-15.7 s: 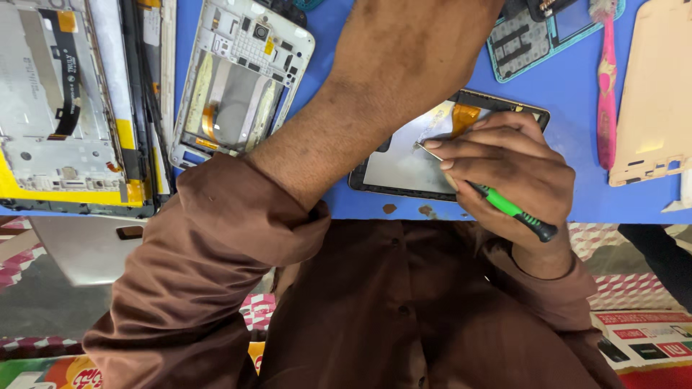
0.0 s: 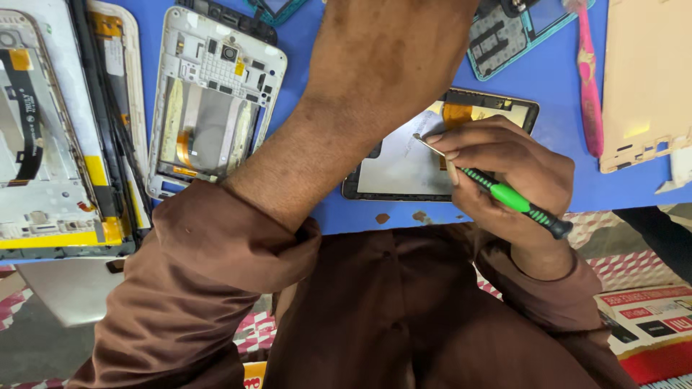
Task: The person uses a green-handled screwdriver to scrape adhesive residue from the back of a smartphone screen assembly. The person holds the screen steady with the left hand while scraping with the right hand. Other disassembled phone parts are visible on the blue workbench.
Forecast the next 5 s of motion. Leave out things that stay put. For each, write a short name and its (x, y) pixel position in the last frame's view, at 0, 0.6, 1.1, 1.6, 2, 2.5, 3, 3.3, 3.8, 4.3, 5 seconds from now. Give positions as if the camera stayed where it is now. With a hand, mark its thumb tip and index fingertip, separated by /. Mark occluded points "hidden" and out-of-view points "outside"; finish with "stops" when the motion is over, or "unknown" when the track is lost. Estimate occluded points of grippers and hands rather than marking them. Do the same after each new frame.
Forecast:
green-handled screwdriver: (498, 189) (509, 182) (497, 191) (503, 186) (499, 188) (505, 185) (507, 185) (509, 182) (519, 177) (506, 184) (511, 179)
left hand: (438, 1)/(441, 10) outside outside/(442, 8) (443, 1)/(448, 0) outside outside outside outside outside outside outside
right hand: (449, 158)/(463, 155) (453, 159)/(463, 153) (445, 170)/(447, 157) (449, 162)/(458, 157) (447, 159)/(455, 148) (451, 158)/(461, 154) (455, 153)/(467, 149) (457, 146)/(468, 147) (461, 153)/(471, 146) (453, 156)/(463, 151) (459, 146)/(469, 143)

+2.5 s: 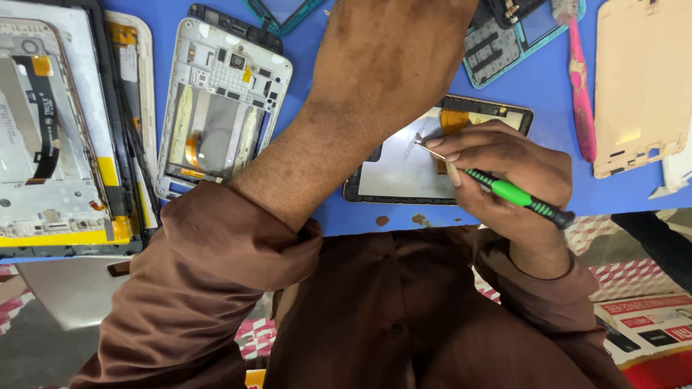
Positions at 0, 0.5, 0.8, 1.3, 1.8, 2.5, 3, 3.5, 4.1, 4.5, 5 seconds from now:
green-handled screwdriver: (500, 187) (501, 187) (503, 184) (513, 179) (500, 186) (505, 181) (512, 179) (511, 179) (516, 171) (527, 166) (522, 165)
right hand: (448, 161)/(457, 157) (451, 156)/(462, 152) (453, 149)/(463, 150) (457, 156)/(466, 149) (450, 160)/(458, 155) (455, 150)/(464, 147) (455, 149)/(465, 144) (458, 146)/(464, 142) (468, 146)/(475, 138) (474, 144)/(479, 132) (472, 140)/(476, 135)

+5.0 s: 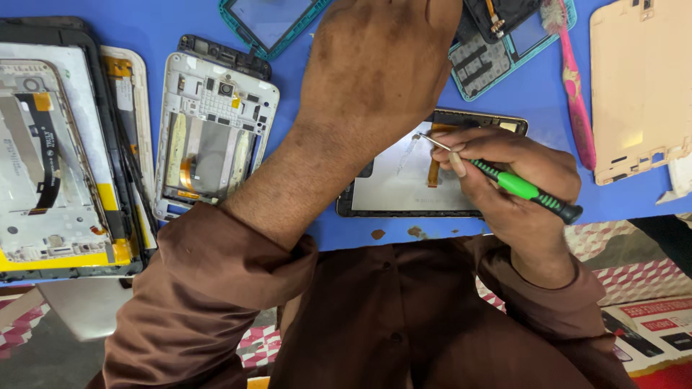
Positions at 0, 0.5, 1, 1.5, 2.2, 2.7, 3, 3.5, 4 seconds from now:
green-handled screwdriver: (505, 179) (506, 184) (510, 176) (505, 186) (508, 189) (498, 194) (497, 195) (501, 194) (495, 194)
right hand: (455, 155)/(459, 150) (450, 160)/(459, 157) (459, 155)/(462, 148) (448, 163)/(458, 155) (452, 166)/(461, 161) (446, 164)/(454, 160) stops

